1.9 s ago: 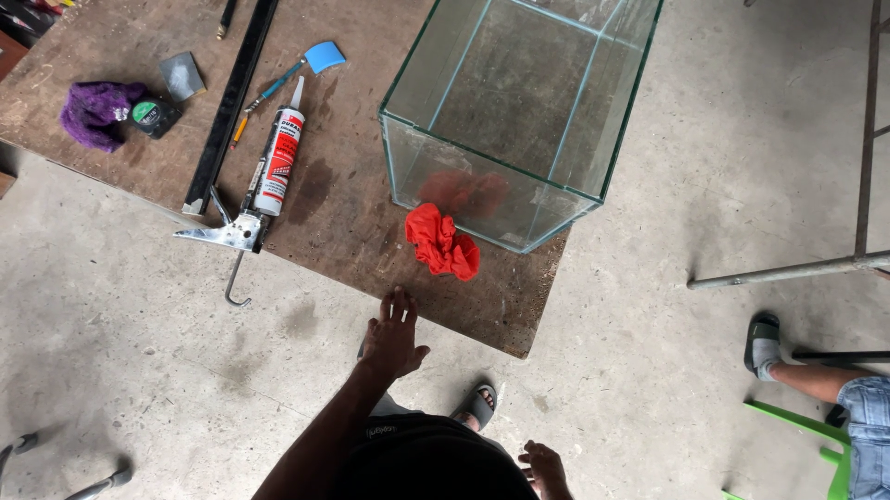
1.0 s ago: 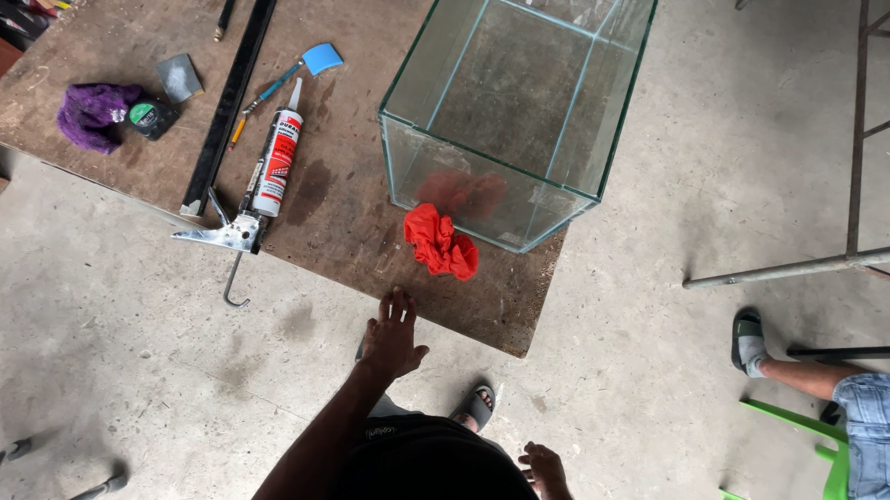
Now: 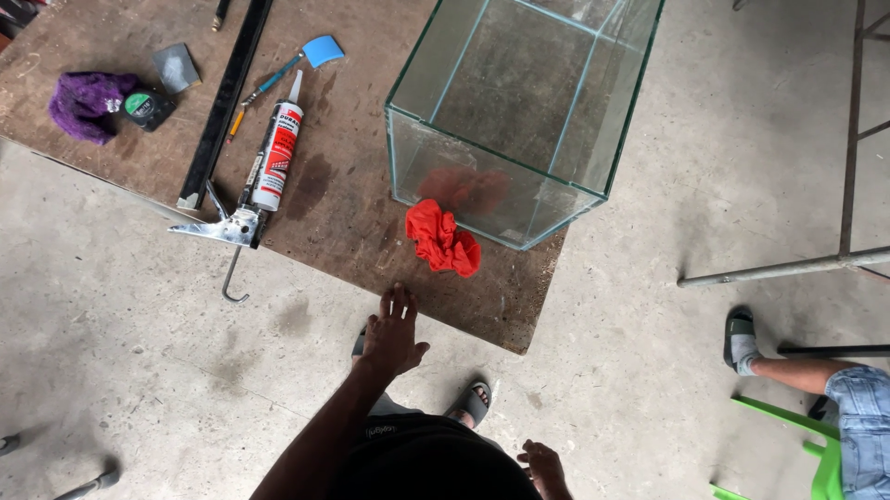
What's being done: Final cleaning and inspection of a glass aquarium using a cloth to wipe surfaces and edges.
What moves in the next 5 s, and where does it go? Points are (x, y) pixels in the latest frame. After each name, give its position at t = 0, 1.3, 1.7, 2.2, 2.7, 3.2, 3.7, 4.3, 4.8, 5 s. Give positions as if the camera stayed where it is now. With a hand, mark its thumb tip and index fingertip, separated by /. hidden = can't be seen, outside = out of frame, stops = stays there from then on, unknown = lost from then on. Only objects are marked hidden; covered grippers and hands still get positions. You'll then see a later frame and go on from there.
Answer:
left hand: (427, 346)/(410, 296) (426, 346)/(409, 297) (425, 345)/(409, 296) (422, 347)/(409, 297) (391, 323)/(383, 285) (356, 242)/(338, 202) (360, 218)/(348, 189) stops
right hand: (524, 440)/(518, 451) (520, 439)/(513, 449) (520, 436)/(513, 447) (527, 437)/(519, 447) (534, 429)/(531, 421) (555, 305)/(542, 315) (549, 295)/(538, 312) (549, 290)/(536, 312) stops

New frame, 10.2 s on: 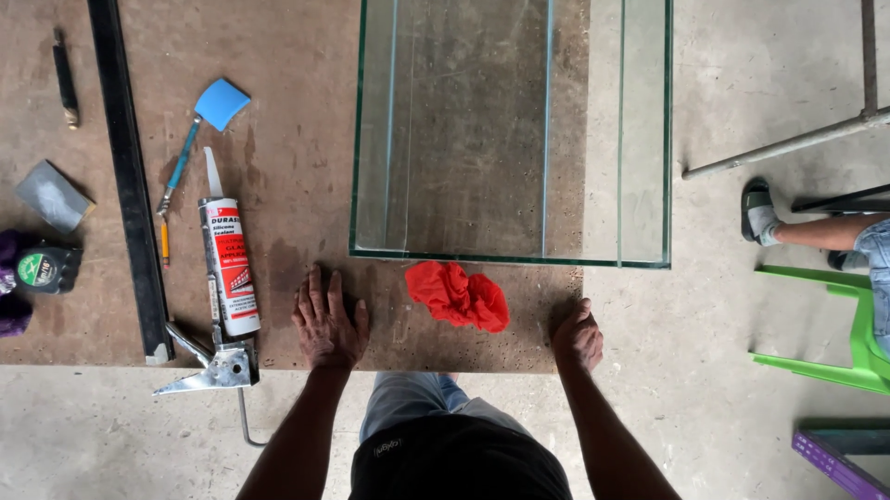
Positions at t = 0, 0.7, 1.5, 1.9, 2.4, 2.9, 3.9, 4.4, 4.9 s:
red cloth: (458, 296) (458, 296) (458, 296) (481, 300) (515, 339) (510, 336) (527, 313) (509, 329) (517, 355)
left hand: (362, 303)/(336, 274) (363, 303)/(336, 275) (364, 311)/(333, 281) (420, 296)/(396, 267) (458, 281)/(416, 264) (449, 271)/(402, 259) (535, 373)/(498, 314) (491, 325)/(432, 266) (601, 380)/(560, 310)
right hand: (591, 300)/(581, 309) (593, 300)/(580, 311) (483, 334)/(504, 304) (483, 327)/(497, 312) (520, 364)/(534, 358) (515, 362)/(528, 352) (514, 354)/(522, 343) (512, 352)/(526, 340) (511, 349)/(524, 336)

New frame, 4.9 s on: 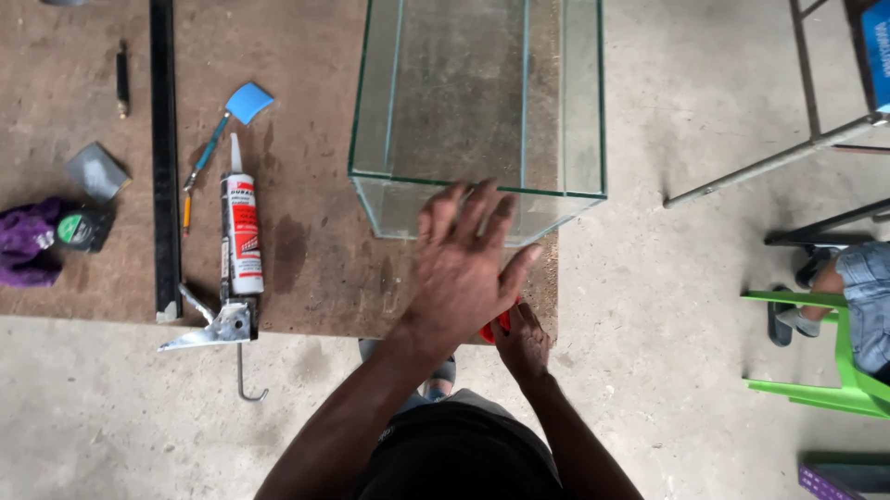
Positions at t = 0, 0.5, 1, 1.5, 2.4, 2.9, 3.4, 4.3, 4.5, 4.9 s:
red cloth: (498, 325) (494, 297) (443, 347) (230, 418) (185, 436) outside (183, 478) (367, 263) (361, 238) (362, 236)
left hand: (541, 248)/(510, 200) (511, 335)/(510, 300) (441, 401)/(418, 328) (230, 411)/(247, 392) (252, 437)/(227, 392) (88, 457)/(181, 445) outside/(227, 488) (331, 237)/(311, 169) (341, 214)/(324, 150) (340, 214)/(328, 156)
right hand: (491, 317)/(504, 306) (491, 318)/(503, 297) (453, 348)/(443, 349) (219, 425)/(218, 397) (155, 448)/(156, 431) outside/(49, 493) (184, 461)/(189, 431) (385, 251)/(394, 182) (384, 228)/(386, 149) (377, 223)/(374, 152)

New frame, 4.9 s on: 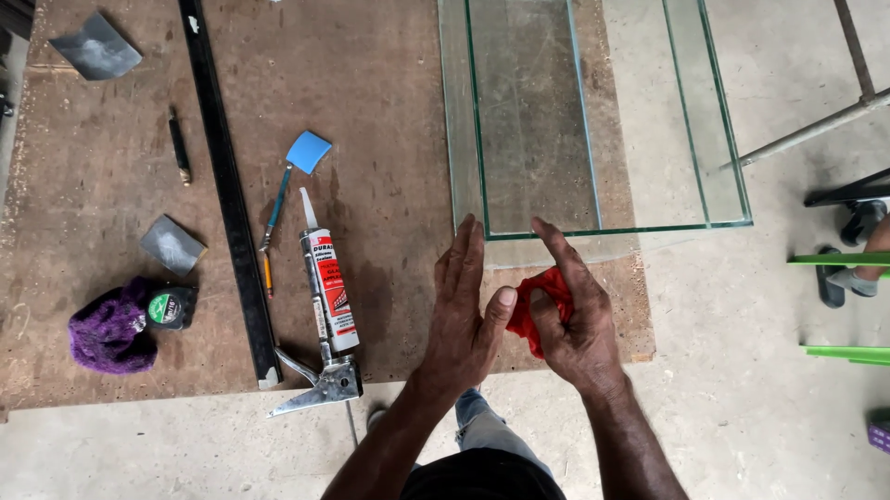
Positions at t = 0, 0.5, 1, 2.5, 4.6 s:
red cloth: (537, 310) (529, 312) (539, 337) outside (160, 450)
left hand: (509, 290)/(480, 227) (491, 253)/(486, 235) (483, 297)/(481, 271) (196, 480)/outside (152, 407)/(200, 399)
right hand: (544, 292)/(543, 222) (543, 293)/(547, 231) (553, 324)/(554, 275) outside outside/(101, 498)

